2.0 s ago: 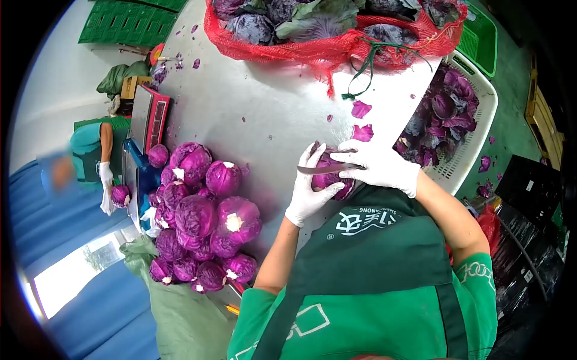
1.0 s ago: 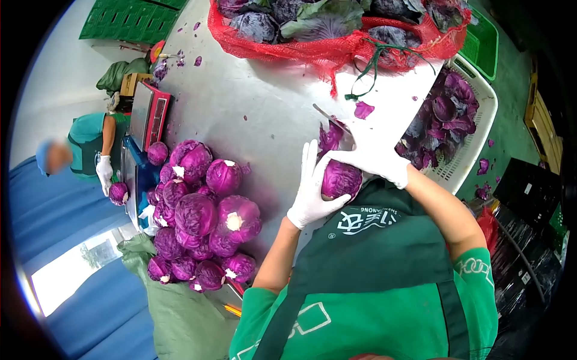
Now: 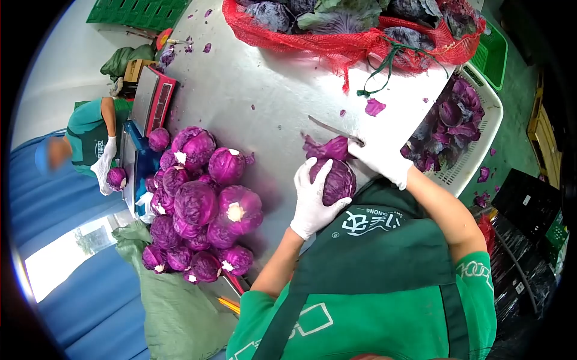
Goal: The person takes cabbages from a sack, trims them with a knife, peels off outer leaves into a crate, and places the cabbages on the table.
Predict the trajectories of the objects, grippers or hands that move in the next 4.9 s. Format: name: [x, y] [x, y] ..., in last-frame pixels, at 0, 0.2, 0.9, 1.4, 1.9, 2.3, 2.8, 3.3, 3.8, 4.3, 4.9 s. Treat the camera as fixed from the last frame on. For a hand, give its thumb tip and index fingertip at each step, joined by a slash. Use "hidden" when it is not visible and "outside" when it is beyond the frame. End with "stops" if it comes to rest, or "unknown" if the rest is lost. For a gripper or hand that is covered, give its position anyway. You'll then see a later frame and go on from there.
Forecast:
knife: [337, 131] [340, 136] [351, 153] hidden hidden hidden hidden [374, 130] [396, 97] [367, 136] [380, 140]
purple cabbage: [333, 182] [329, 183] [347, 154] [347, 161] [341, 175] [351, 174] [354, 159] [368, 145] [375, 149] [361, 145] [359, 146]
left hand: [347, 200]/[330, 161] [338, 196]/[324, 161] [346, 149]/[325, 133] [347, 164]/[322, 136] [339, 198]/[326, 151] [360, 193]/[340, 150] [364, 186]/[339, 140] [378, 170]/[354, 119] [381, 174]/[375, 133] [377, 165]/[347, 123] [378, 171]/[346, 120]
right hand: [346, 143]/[350, 140] [360, 126]/[361, 124] [370, 161]/[373, 147] [363, 159]/[363, 136] [397, 101]/[401, 93] [358, 143]/[368, 134] [378, 142]/[378, 122] [380, 148]/[383, 124] [404, 110]/[405, 108] [370, 154]/[375, 128] [376, 156]/[384, 122]

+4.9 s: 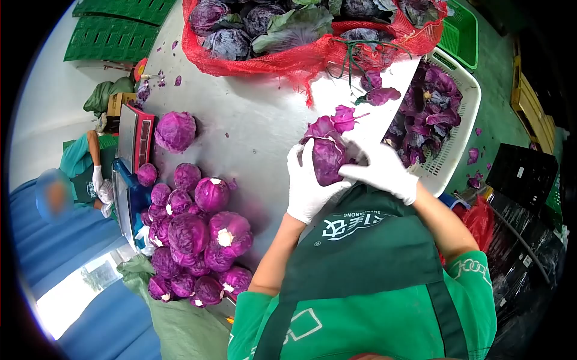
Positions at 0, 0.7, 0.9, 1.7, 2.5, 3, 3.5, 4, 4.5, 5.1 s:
knife: [346, 151] [367, 102] hidden hidden hidden hidden hidden [322, 103] [314, 126] hidden
purple cabbage: [326, 161] [328, 172] [323, 176] [313, 184] [313, 189] [316, 188] [316, 189] [295, 197] [147, 166] [167, 178]
left hand: [349, 182]/[309, 139] [337, 194]/[318, 153] [337, 199]/[313, 160] [328, 200]/[294, 167] [333, 205]/[300, 176] [314, 191]/[300, 165] [330, 208]/[302, 170] [316, 228]/[272, 179] [167, 158]/[141, 157] [173, 168]/[158, 166]
right hand: [344, 169]/[349, 133] [378, 117]/[377, 101] [331, 174]/[330, 146] [338, 148]/[343, 132] [328, 191]/[326, 148] [333, 168]/[333, 160] [321, 174]/[327, 155] [326, 132]/[328, 114] [319, 151]/[316, 145] [362, 127]/[360, 102]

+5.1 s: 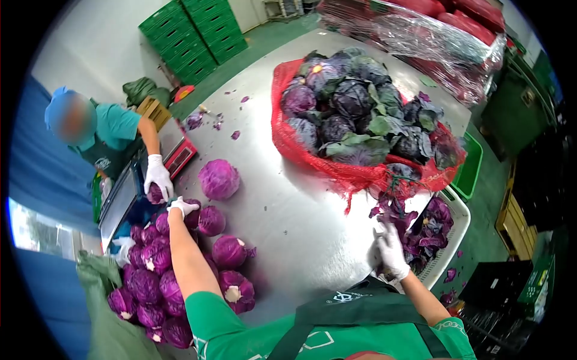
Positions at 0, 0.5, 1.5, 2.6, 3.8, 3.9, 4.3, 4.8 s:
knife: hidden hidden [412, 218] [367, 251] [435, 223] [452, 221] [381, 246] [374, 246]
purple cabbage: [411, 145] [415, 144] [387, 228] [356, 254] [369, 260] [371, 260] [366, 257] [363, 254]
grey-green cabbage leaf: hidden hidden hidden hidden [411, 189] [442, 199] [452, 228] [452, 228]
left hand: [196, 207]/[180, 197] [412, 155]/[412, 149] [390, 244]/[391, 215] [363, 269]/[347, 235] [369, 278]/[369, 243] [372, 278]/[372, 243] [372, 274]/[365, 239] [373, 269]/[359, 235]
right hand: [380, 238]/[384, 219] [399, 237]/[399, 228] [400, 238]/[420, 209] [377, 262]/[378, 261] [429, 218]/[424, 219] [447, 221]/[439, 229] [383, 260]/[383, 246] [379, 258]/[380, 242]

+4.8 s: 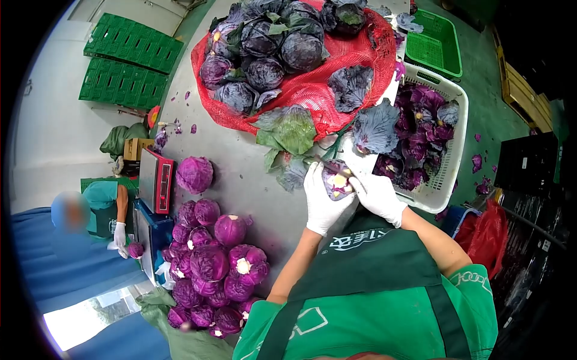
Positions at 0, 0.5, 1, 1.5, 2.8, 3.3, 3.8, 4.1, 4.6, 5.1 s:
knife: [343, 169] hidden hidden hidden hidden hidden [348, 179] [347, 182] [356, 182] [348, 168]
purple cabbage: [336, 181] [331, 184] [335, 182] [324, 194] [326, 197] [329, 189] [338, 188] [341, 184] [332, 192] [331, 193]
left hand: [353, 194]/[321, 164] [348, 195]/[311, 172] [352, 195]/[314, 170] [340, 210]/[305, 182] [343, 210]/[308, 185] [341, 207]/[310, 172] [354, 201]/[318, 169] [355, 198]/[321, 167] [347, 206]/[311, 179] [336, 195]/[311, 173]
right hand: [353, 180]/[348, 162] [347, 180]/[343, 159] [350, 166]/[344, 155] [335, 180]/[331, 168] [351, 151]/[353, 147] [344, 169]/[345, 165] [364, 201]/[365, 190] [366, 202]/[369, 195] [359, 191]/[360, 185] [351, 176]/[352, 168]

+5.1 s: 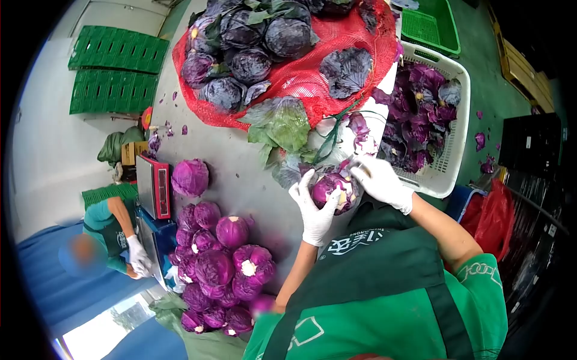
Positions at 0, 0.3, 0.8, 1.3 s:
knife: [348, 162] [353, 172] [343, 175] [339, 162]
left hand: [337, 193]/[308, 171] [331, 188]/[306, 171] [327, 187]/[305, 182] [330, 188]/[307, 178]
right hand: [352, 171]/[352, 162] [368, 189]/[363, 178] [351, 189]/[345, 168] [344, 183]/[344, 150]

